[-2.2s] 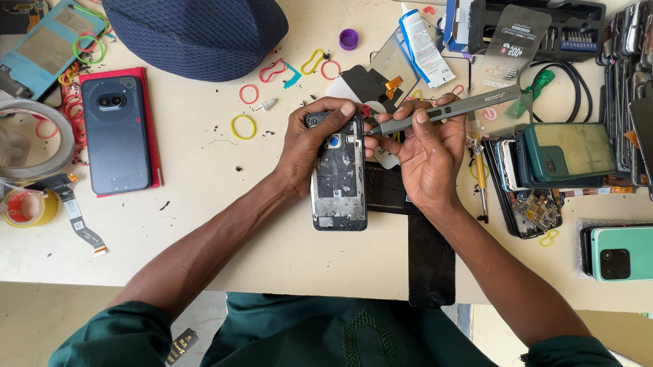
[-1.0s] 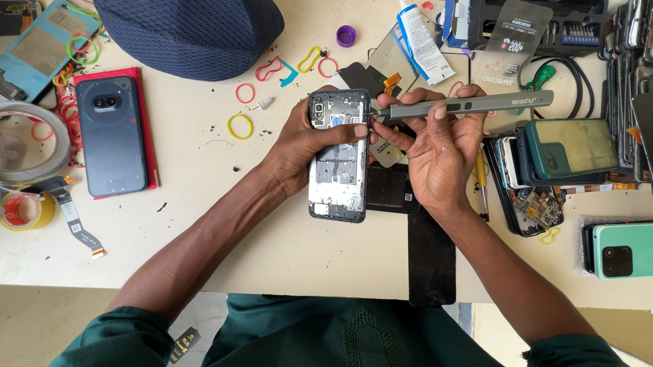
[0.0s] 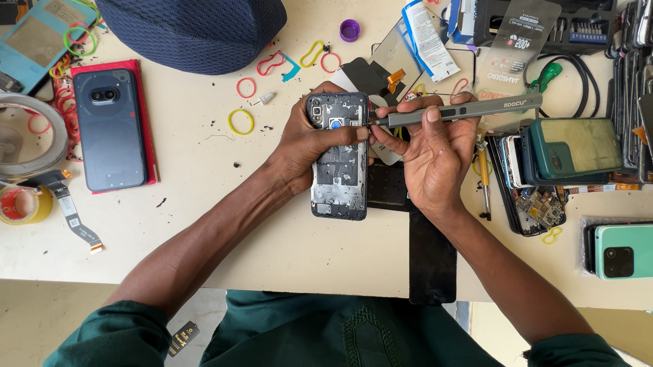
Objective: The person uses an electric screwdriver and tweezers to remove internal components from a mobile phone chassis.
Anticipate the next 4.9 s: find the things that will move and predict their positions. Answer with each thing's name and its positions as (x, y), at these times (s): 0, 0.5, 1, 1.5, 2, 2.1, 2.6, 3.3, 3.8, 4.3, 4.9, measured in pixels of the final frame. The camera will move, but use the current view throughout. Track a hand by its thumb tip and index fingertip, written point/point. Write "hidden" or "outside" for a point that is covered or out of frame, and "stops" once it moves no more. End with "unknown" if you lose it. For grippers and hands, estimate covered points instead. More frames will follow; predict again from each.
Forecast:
opened black phone chassis: (339, 156) (339, 156) (340, 155) (341, 154) (342, 152) (341, 151) (337, 149) (334, 137) (340, 124) (341, 122) (336, 126)
left hand: (365, 135)/(355, 106) (366, 136)/(354, 110) (366, 136)/(354, 107) (364, 134)/(356, 104) (358, 131)/(355, 99) (358, 130)/(355, 97) (351, 127)/(345, 95) (352, 115)/(343, 91) (346, 112)/(337, 74) (349, 108)/(337, 76) (341, 112)/(331, 71)
right hand: (434, 112)/(446, 95) (432, 113)/(443, 96) (436, 109)/(443, 95) (437, 109)/(446, 94) (444, 106)/(447, 89) (440, 108)/(444, 91) (426, 112)/(435, 94) (419, 116)/(435, 96) (430, 110)/(445, 92) (430, 108)/(443, 93) (420, 113)/(433, 97)

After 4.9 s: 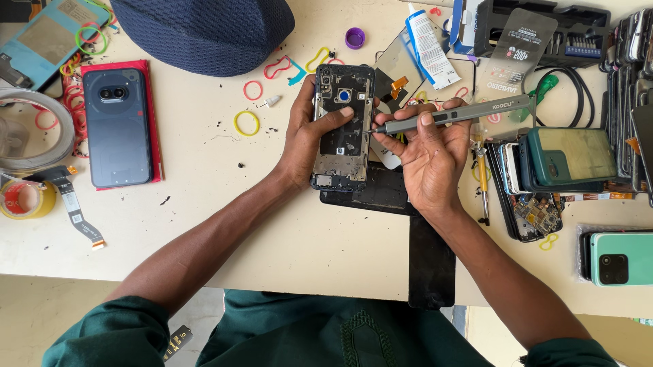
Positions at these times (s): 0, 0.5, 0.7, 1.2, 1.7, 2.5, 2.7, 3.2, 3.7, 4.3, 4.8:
opened black phone chassis: (343, 128) (340, 128) (340, 128) (339, 128) (338, 126) (332, 123) stops
grey electric screwdriver: (453, 115) (449, 116) (449, 115) (447, 116) (446, 116) (441, 119) stops
left hand: (348, 115)/(339, 75) (347, 115)/(339, 75) (347, 114)/(340, 74) (345, 115)/(338, 75) (345, 111)/(336, 71) (337, 106)/(334, 73) stops
right hand: (426, 118)/(438, 103) (423, 118)/(435, 104) (422, 118)/(434, 104) (421, 120)/(432, 105) (419, 120)/(431, 104) (414, 123)/(427, 106) stops

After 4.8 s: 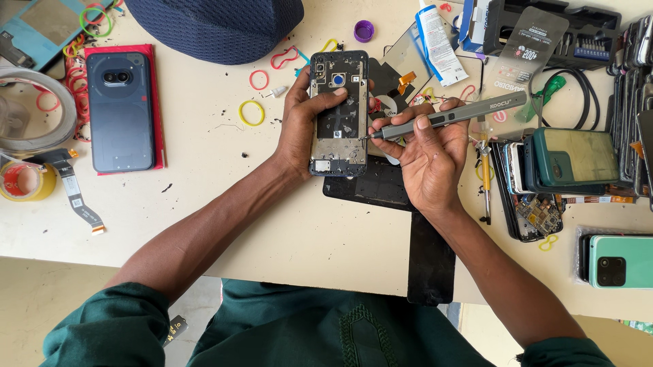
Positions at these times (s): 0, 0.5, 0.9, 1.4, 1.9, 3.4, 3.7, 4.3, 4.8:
left hand: (343, 95)/(345, 65) (342, 94)/(342, 65) (341, 92)/(343, 64) (342, 93)/(342, 65) (341, 94)/(341, 65) (337, 90)/(334, 60) stops

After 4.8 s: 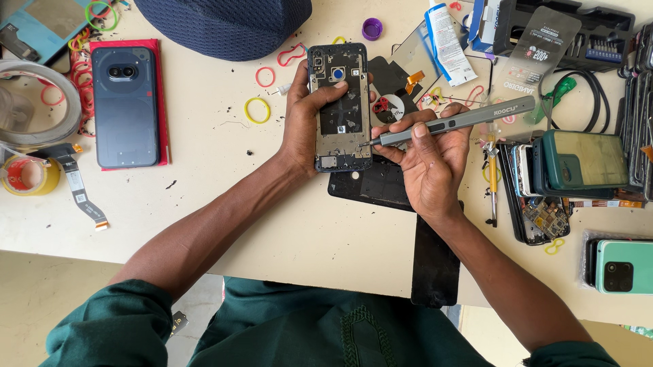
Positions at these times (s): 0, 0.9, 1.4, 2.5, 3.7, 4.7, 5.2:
grey electric screwdriver: (453, 122) (452, 122) (451, 121) (450, 122) (440, 124) stops
right hand: (419, 129)/(437, 112) (416, 127)/(434, 111) (417, 128)/(434, 112) (415, 130)/(432, 112) (403, 131)/(423, 114) (401, 134)/(422, 116) (398, 135)/(419, 115)

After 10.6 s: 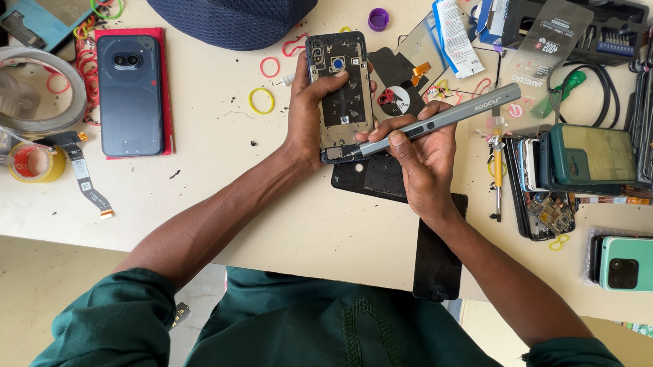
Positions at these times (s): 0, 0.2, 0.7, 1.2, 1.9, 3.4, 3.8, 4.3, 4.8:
grey electric screwdriver: (437, 121) (435, 122) (435, 122) (435, 119) (434, 123) (457, 105) (459, 107) stops
left hand: (344, 79)/(338, 51) (344, 79)/(339, 52) (343, 81)/(338, 52) (345, 80)/(340, 50) (339, 78)/(334, 50) (343, 63)/(344, 45) stops
right hand: (394, 133)/(418, 120) (395, 136)/(418, 118) (395, 135)/(417, 117) (400, 132)/(419, 115) (396, 134)/(418, 119) (431, 112)/(444, 92) (432, 114)/(444, 97) (429, 118)/(441, 100) (432, 115)/(440, 101)

